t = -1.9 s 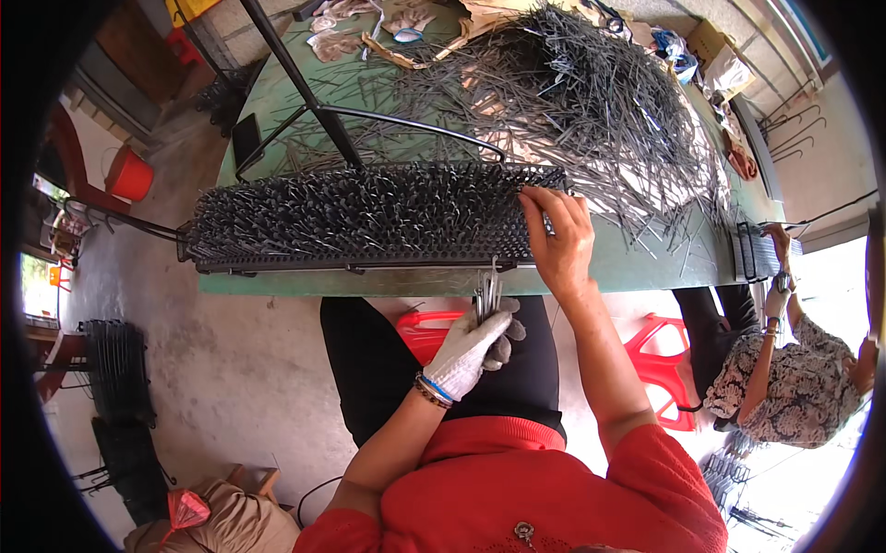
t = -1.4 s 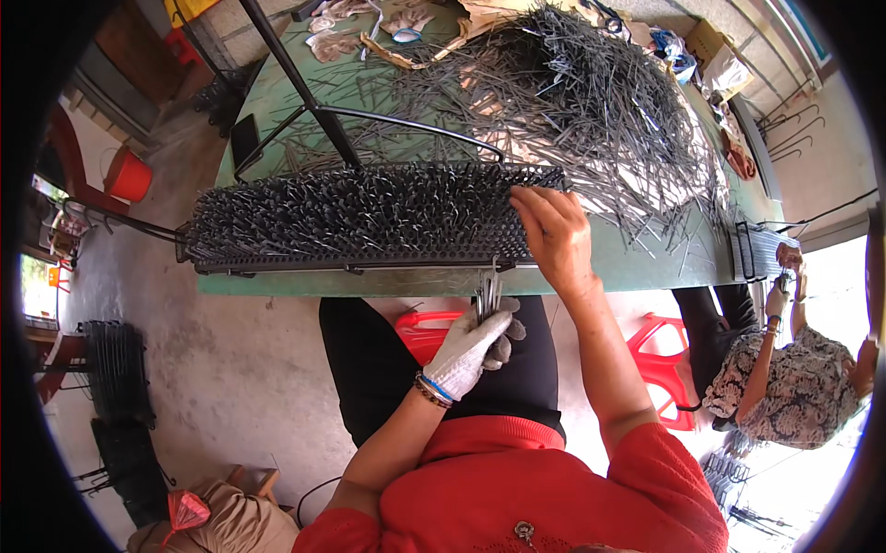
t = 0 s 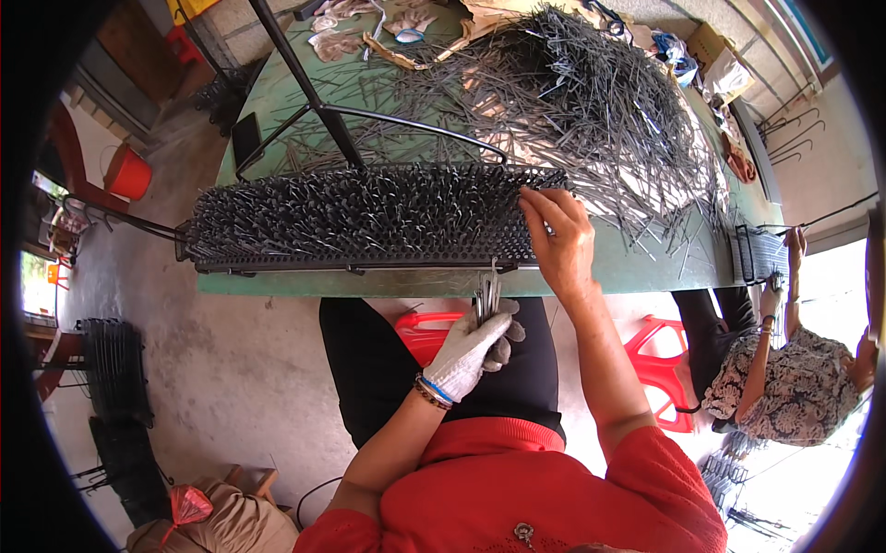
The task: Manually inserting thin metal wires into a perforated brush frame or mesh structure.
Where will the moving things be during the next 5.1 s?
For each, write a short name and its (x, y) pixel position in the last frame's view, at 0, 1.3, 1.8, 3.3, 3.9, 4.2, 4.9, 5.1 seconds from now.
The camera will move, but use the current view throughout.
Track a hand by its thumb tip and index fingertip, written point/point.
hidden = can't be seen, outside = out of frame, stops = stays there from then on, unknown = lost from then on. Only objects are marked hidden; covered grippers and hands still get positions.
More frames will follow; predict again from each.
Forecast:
right hand: (527, 207)/(526, 193) (527, 211)/(529, 201) (501, 220)/(498, 204) (495, 205)/(496, 198) (519, 192)/(519, 185) (517, 197)/(517, 191) (506, 204)/(506, 198) (507, 204)/(507, 198)

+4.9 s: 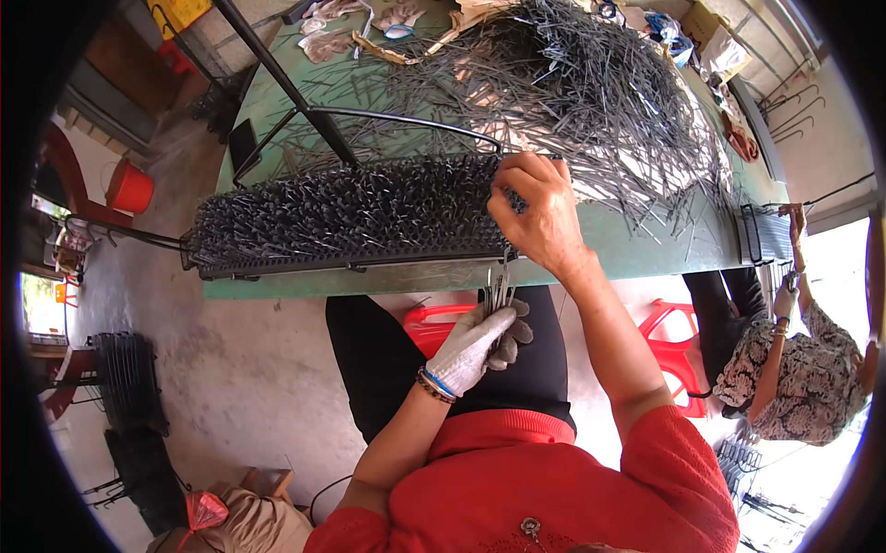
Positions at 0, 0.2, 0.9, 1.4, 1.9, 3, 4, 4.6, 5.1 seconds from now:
bundle of thin metal wires: (497, 296) (496, 296) (498, 296) (499, 292) (495, 289) (485, 282) (481, 285) (491, 276) (489, 278)
left hand: (508, 311)/(521, 313) (508, 311)/(522, 314) (508, 311)/(521, 316) (508, 311)/(522, 314) (507, 308)/(521, 309) (494, 299)/(507, 297) (487, 304)/(502, 306) (498, 296)/(517, 296) (498, 293)/(513, 292)
right hand: (503, 193)/(502, 187) (504, 193)/(503, 187) (496, 199)/(493, 191) (497, 205)/(494, 196) (513, 205)/(500, 190) (539, 208)/(548, 188) (484, 220)/(485, 203) (509, 255)/(508, 254) (533, 228)/(528, 235)

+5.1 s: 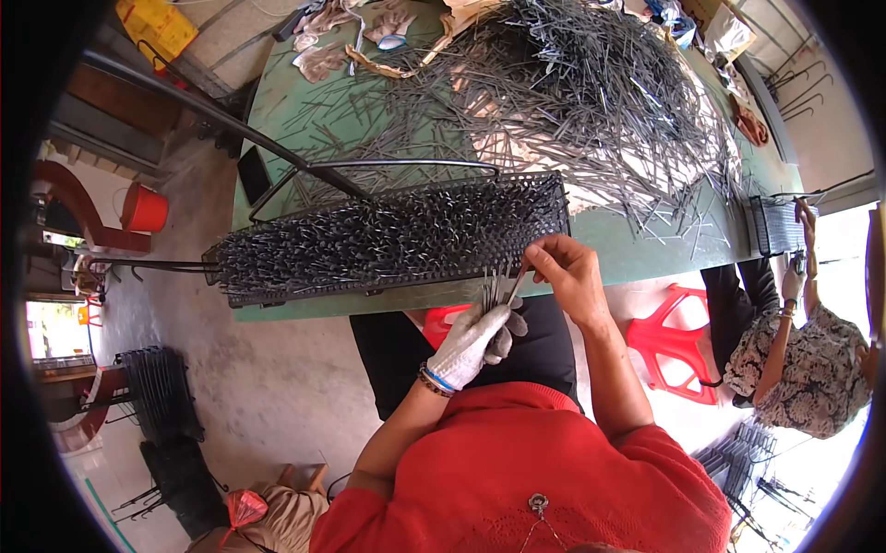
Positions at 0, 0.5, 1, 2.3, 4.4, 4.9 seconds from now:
right hand: (532, 249)/(529, 254) (536, 218)/(538, 213) (513, 225)/(515, 217) (507, 231)/(506, 219) (493, 237)/(490, 226) (492, 239)/(489, 231)

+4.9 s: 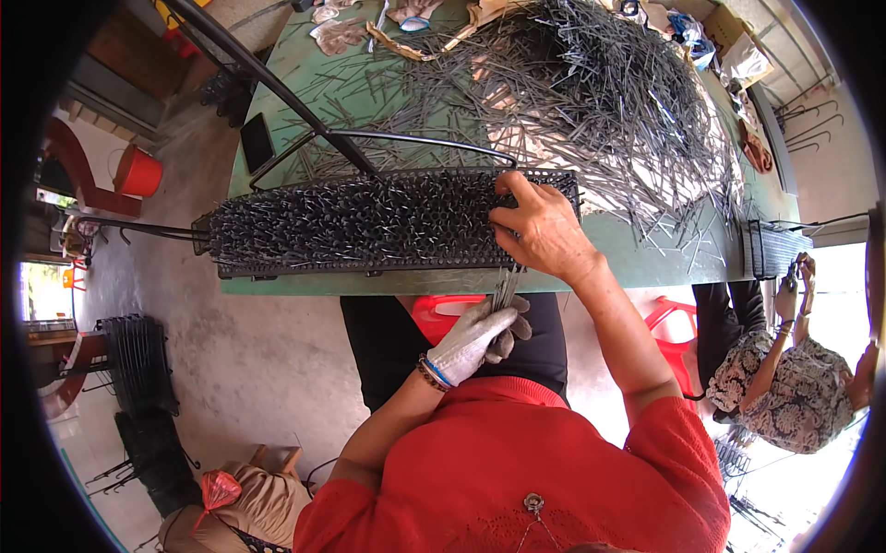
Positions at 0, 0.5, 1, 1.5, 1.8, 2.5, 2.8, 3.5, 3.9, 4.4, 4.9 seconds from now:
right hand: (502, 231)/(500, 221) (504, 230)/(505, 223) (505, 228)/(503, 217) (507, 209)/(508, 200) (517, 213)/(515, 202) (519, 223)/(518, 208) (514, 267)/(518, 256) (541, 219)/(547, 199) (516, 222)/(517, 205) (523, 242)/(525, 232) (541, 251)/(538, 253)

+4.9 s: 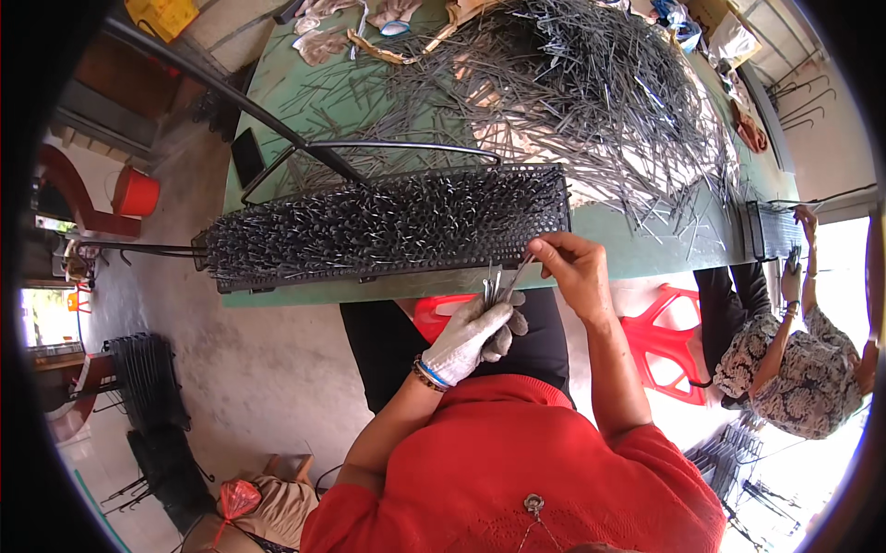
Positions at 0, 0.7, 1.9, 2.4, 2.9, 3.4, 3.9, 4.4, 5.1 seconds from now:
right hand: (531, 247)/(530, 249) (563, 226)/(556, 233) (551, 198)/(553, 189) (535, 208)/(537, 198) (538, 201)/(539, 190) (545, 196)/(547, 186) (533, 212)/(535, 201) stops

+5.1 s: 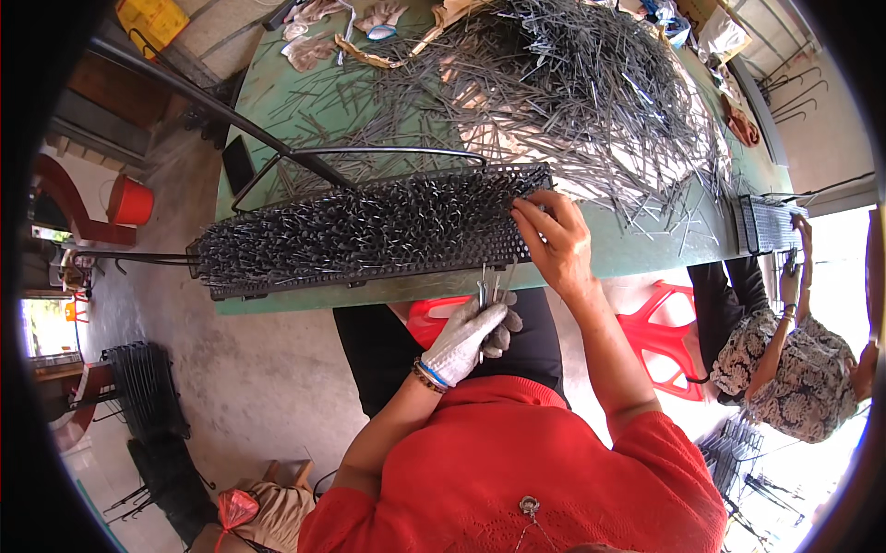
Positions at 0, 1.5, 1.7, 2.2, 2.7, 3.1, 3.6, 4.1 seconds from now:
left hand: (499, 308)/(512, 302) (498, 307)/(513, 302) (499, 306)/(513, 302) (503, 301)/(517, 296) (507, 289)/(523, 289) (506, 292)/(525, 291) (509, 298)/(524, 296) (510, 300)/(524, 299)
right hand: (521, 217)/(520, 203) (525, 212)/(522, 200) (524, 215)/(518, 203) (518, 265)/(518, 255) (562, 198)/(573, 177) (539, 206)/(542, 192) (538, 220)/(538, 208) (523, 228)/(517, 213)

